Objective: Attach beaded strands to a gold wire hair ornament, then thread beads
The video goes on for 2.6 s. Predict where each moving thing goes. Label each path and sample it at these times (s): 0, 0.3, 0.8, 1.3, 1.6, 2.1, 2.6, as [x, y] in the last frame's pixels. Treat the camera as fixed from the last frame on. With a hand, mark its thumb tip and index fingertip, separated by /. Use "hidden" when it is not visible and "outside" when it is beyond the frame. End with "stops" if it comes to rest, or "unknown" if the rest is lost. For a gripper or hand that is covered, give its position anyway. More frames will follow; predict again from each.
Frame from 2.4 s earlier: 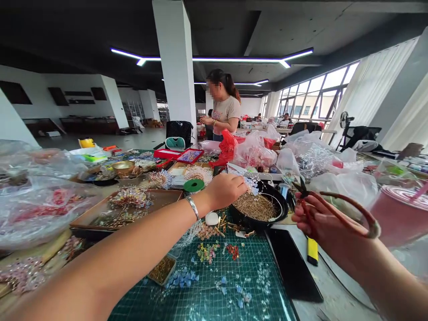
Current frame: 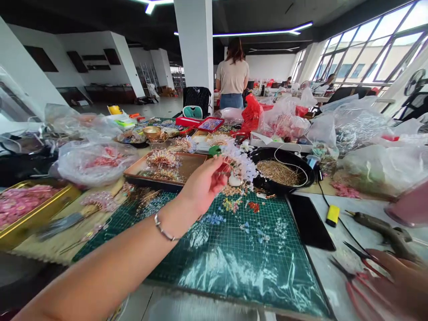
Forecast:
gold wire hair ornament with pale blue beads: [237, 166] [192, 221] [158, 308] outside outside outside outside
beaded wire strand with blue flower: [245, 227] [245, 227] [249, 214] [254, 199] [256, 245] [250, 279] outside
left hand: [221, 159]/[225, 165] [175, 226]/[179, 225] [140, 288]/[148, 299] [138, 303]/outside [133, 275]/outside outside outside

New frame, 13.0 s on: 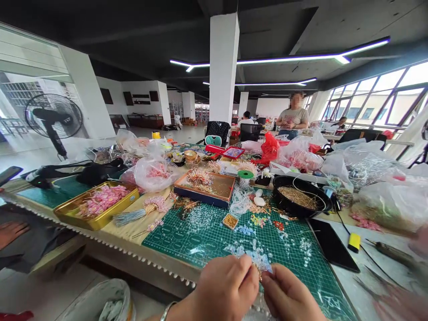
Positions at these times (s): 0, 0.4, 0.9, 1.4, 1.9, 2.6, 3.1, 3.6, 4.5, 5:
gold wire hair ornament with pale blue beads: [256, 262] [258, 262] [267, 263] [263, 266] [262, 262] [257, 275] [257, 284] [261, 289] [267, 320] [288, 315]
beaded wire strand with blue flower: hidden hidden hidden [276, 279] [277, 295] [293, 278] hidden hidden hidden hidden
left hand: [249, 268]/[255, 267] [255, 270]/[260, 264] [262, 285]/[266, 277] [259, 286]/[263, 277] [254, 259]/[256, 261] [251, 269]/[253, 274] [253, 271]/[253, 277] [256, 278]/[257, 283] [264, 289]/[264, 300] [282, 295]/[280, 303]

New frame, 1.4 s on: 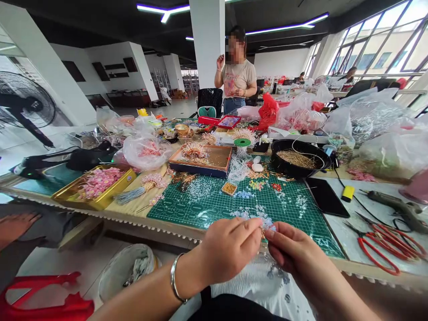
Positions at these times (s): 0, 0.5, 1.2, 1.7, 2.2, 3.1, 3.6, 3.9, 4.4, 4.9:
gold wire hair ornament with pale blue beads: [259, 223] [259, 219] [255, 231] [254, 237] [258, 241] [264, 264] [283, 259] [273, 258] [273, 252] [277, 249]
beaded wire strand with blue flower: [273, 232] [273, 244] [290, 229] hidden hidden hidden hidden hidden hidden hidden
left hand: [256, 239]/[260, 231] [251, 217]/[253, 219] [249, 226]/[250, 230] [251, 227]/[251, 233] [253, 233]/[254, 236] [261, 241]/[261, 249] [278, 245]/[276, 251] [272, 228]/[271, 235] [263, 227]/[262, 236] [267, 239]/[262, 242]
right hand: [264, 226]/[273, 245] [255, 238]/[257, 242] [275, 230]/[272, 229] [271, 235]/[260, 223] [264, 234]/[257, 226] [271, 257]/[270, 263] [280, 243]/[283, 254] [275, 243]/[275, 250] [279, 242]/[282, 247] [281, 239]/[284, 243]

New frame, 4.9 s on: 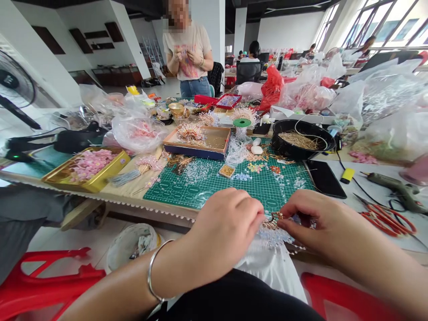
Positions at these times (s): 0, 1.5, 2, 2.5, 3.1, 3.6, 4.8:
gold wire hair ornament with pale blue beads: [274, 228] [278, 244] [246, 186] [243, 182] [242, 186] [246, 183] [249, 186]
beaded wire strand with blue flower: hidden hidden [247, 202] [245, 193] [247, 196] [249, 199] [246, 202]
left hand: [265, 219]/[259, 221] [271, 247]/[262, 248] [242, 192]/[246, 195] [240, 194]/[246, 186] [236, 189]/[237, 197] [238, 193]/[240, 197] [244, 195]/[247, 199]

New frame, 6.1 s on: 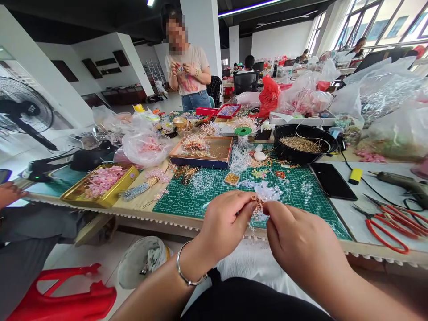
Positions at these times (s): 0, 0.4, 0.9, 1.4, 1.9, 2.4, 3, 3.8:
gold wire hair ornament with pale blue beads: [263, 198] [261, 195] [262, 195] [256, 183] [254, 177] [254, 187] [264, 221] [270, 242]
beaded wire strand with blue flower: [259, 214] [263, 212] [265, 215] [262, 204] [257, 185] [262, 199] [265, 202] [269, 208]
left hand: [256, 203]/[259, 207] [254, 200]/[253, 209] [254, 201]/[256, 209] [250, 189]/[251, 190] [250, 191]/[252, 182] [249, 203]/[251, 196] [258, 216]/[260, 228] [263, 226]/[264, 229]
right hand: [274, 214]/[267, 217] [271, 212]/[262, 214] [268, 209]/[266, 215] [260, 192]/[257, 195] [253, 180]/[258, 184] [256, 190]/[258, 194] [286, 212]/[273, 191] [270, 210]/[267, 209]

